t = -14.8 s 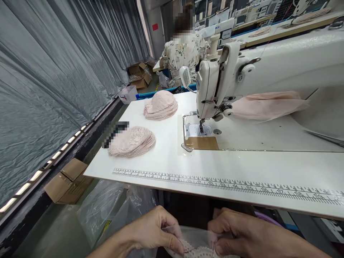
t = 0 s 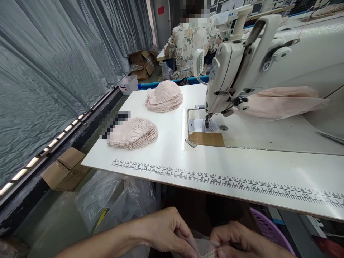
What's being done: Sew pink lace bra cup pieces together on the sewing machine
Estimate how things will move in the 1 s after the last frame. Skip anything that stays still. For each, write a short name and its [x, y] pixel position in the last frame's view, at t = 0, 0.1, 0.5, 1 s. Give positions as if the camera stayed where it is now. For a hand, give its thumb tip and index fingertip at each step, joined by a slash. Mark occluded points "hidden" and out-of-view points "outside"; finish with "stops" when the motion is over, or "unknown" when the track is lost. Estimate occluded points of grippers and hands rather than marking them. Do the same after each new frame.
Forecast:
sheer pale pink mesh cup lining: [200, 246] [201, 245] [203, 245] [205, 241]
left hand: outside outside outside/[204, 256] [196, 253]/[201, 249]

